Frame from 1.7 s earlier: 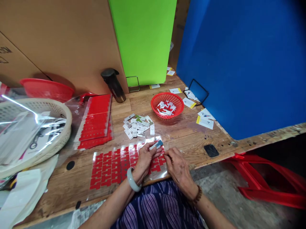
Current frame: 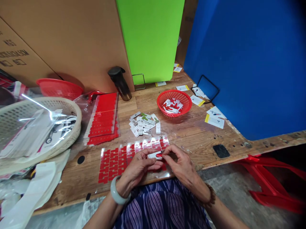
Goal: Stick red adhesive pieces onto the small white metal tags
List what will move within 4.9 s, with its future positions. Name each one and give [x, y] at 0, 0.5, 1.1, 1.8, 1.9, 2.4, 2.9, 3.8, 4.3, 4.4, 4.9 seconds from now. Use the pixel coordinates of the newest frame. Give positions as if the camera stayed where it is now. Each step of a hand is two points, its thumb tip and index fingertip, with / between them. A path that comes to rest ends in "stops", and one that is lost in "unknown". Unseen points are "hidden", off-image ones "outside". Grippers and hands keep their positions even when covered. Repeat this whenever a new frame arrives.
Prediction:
small white metal tag: [154, 155] [155, 155] [155, 155] [153, 154] [153, 153] [152, 153] [152, 154] [149, 155] [150, 156] [150, 157] [163, 123]
red adhesive piece: [159, 155] [159, 155] [159, 155] [158, 154] [158, 154] [158, 153] [157, 154] hidden hidden hidden [166, 125]
left hand: [158, 161]/[158, 151] [158, 161]/[158, 151] [159, 157]/[158, 152] [159, 156]/[156, 150] [158, 155]/[156, 149] [158, 155]/[154, 151] [158, 156]/[154, 151] [155, 158]/[152, 153] [157, 156]/[154, 155] [158, 156]/[154, 156] [152, 151]/[151, 149]
right hand: [166, 155]/[165, 158] [166, 155]/[165, 158] [166, 156]/[164, 158] [164, 156]/[163, 158] [163, 156]/[163, 159] [164, 152]/[163, 154] [164, 152]/[162, 155] [165, 147]/[166, 140] [156, 156]/[158, 157] [156, 154]/[158, 158] [168, 127]/[170, 130]

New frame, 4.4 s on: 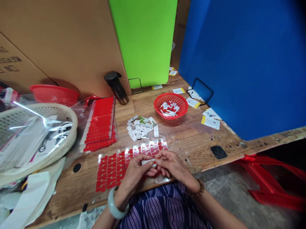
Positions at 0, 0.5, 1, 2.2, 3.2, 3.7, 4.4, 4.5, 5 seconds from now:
small white metal tag: [148, 162] [161, 127] hidden hidden hidden hidden hidden hidden hidden
small white metal tag: [156, 131] [156, 131] [148, 125] [146, 139] [152, 152] [154, 144] [154, 139] stops
left hand: [156, 160]/[153, 160] [151, 156]/[150, 153] [150, 156]/[149, 153] [145, 148]/[142, 144] [152, 155]/[150, 156] [155, 144]/[151, 143] [157, 139]/[153, 138] stops
right hand: [155, 159]/[157, 162] [166, 130]/[168, 133] [148, 126]/[147, 125] [145, 132]/[149, 130] [162, 150]/[159, 141] [167, 143]/[163, 144] [167, 143]/[163, 146] [166, 143]/[164, 147] [170, 150]/[167, 153]

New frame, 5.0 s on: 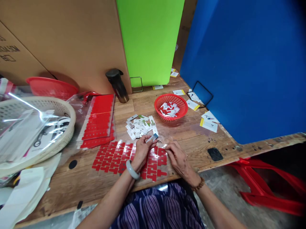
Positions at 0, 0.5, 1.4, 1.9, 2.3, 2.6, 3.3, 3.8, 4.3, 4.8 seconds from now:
small white metal tag: [153, 138] [152, 135] [151, 149] [150, 157] [150, 157] [150, 157] [150, 157] [148, 155] stops
red adhesive piece: hidden hidden [161, 152] [154, 158] [155, 158] [155, 158] [155, 158] stops
left hand: [155, 139]/[152, 137] [154, 135]/[153, 134] [153, 154]/[151, 145] [154, 163]/[154, 153] [156, 162]/[154, 153] [156, 163]/[155, 153] [156, 159]/[155, 153] [154, 156]/[151, 151] stops
right hand: [168, 150]/[165, 153] [165, 141]/[164, 143] [164, 151]/[167, 152] [160, 156]/[161, 158] [161, 156]/[161, 158] [161, 156]/[161, 158] [160, 156]/[160, 159] [159, 156]/[158, 159] [158, 156]/[157, 158] [158, 154]/[156, 156]

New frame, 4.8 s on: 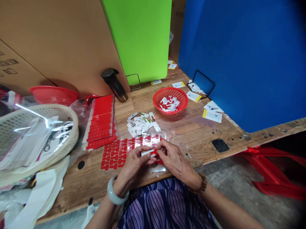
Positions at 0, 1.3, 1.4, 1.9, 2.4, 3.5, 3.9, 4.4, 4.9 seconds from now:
small white metal tag: [148, 152] [147, 153] [147, 154] [149, 146] hidden hidden hidden hidden hidden
small white metal tag: [157, 127] [157, 127] [157, 127] [157, 127] [155, 125] [158, 136] [150, 145] [155, 150] [154, 151]
red adhesive piece: [154, 153] [155, 151] [155, 152] [154, 146] hidden hidden hidden hidden hidden
left hand: [155, 154]/[152, 150] [153, 155]/[151, 151] [154, 155]/[152, 151] [149, 147]/[148, 144] [151, 153]/[148, 148] [154, 144]/[154, 140] [150, 143]/[151, 144] [149, 144]/[153, 148] [153, 149]/[153, 152]
right hand: [160, 150]/[158, 152] [154, 154]/[154, 151] [152, 156]/[154, 152] [156, 142]/[159, 144] [156, 129]/[155, 126] [157, 135]/[161, 136] [155, 141]/[155, 144] [157, 143]/[159, 142] [158, 153]/[157, 144]

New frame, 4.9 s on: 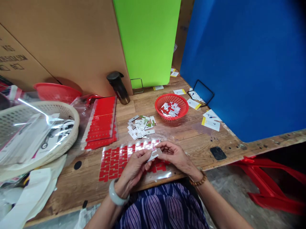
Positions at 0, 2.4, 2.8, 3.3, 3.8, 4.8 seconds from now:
small white metal tag: [155, 155] [160, 141] [159, 140] [156, 150] [153, 152] [152, 153]
red adhesive piece: hidden hidden [166, 151] [164, 149] [156, 153] [156, 154]
left hand: [154, 152]/[153, 156] [162, 142]/[159, 139] [161, 141]/[159, 139] [158, 152]/[156, 145] [156, 156]/[155, 149] [158, 155]/[155, 150]
right hand: [158, 157]/[157, 148] [170, 147]/[166, 149] [171, 153]/[168, 156] [170, 147]/[171, 150] [161, 152]/[162, 154] [162, 153]/[162, 155]

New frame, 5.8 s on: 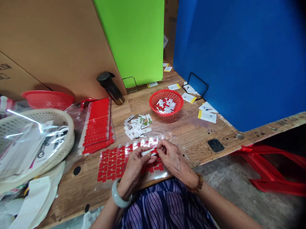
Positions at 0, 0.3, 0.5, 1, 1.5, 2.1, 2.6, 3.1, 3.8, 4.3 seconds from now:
clear sheet of red adhesive pieces: [132, 162] [132, 162] [132, 162] [132, 162] [132, 162] [132, 162] [136, 164] [139, 164] [135, 168] [135, 168]
small white metal tag: [149, 151] [149, 152] [148, 152] [145, 157] [144, 168] hidden hidden hidden hidden hidden
small white metal tag: hidden hidden hidden hidden hidden hidden hidden [150, 123] [149, 171] [152, 174]
left hand: [154, 153]/[150, 149] [154, 153]/[150, 149] [154, 153]/[149, 149] [152, 158]/[147, 153] [152, 169]/[148, 163] [139, 171]/[138, 158] [150, 171]/[146, 158] [152, 171]/[149, 158] [151, 172]/[149, 169] [151, 174]/[149, 171]
right hand: [160, 149]/[158, 151] [159, 150]/[158, 151] [158, 150]/[156, 150] [153, 152]/[153, 155] [149, 165]/[153, 166] [157, 120]/[159, 124] [145, 121]/[148, 119] [147, 121]/[149, 121] [151, 179]/[153, 169] [156, 176]/[156, 168]

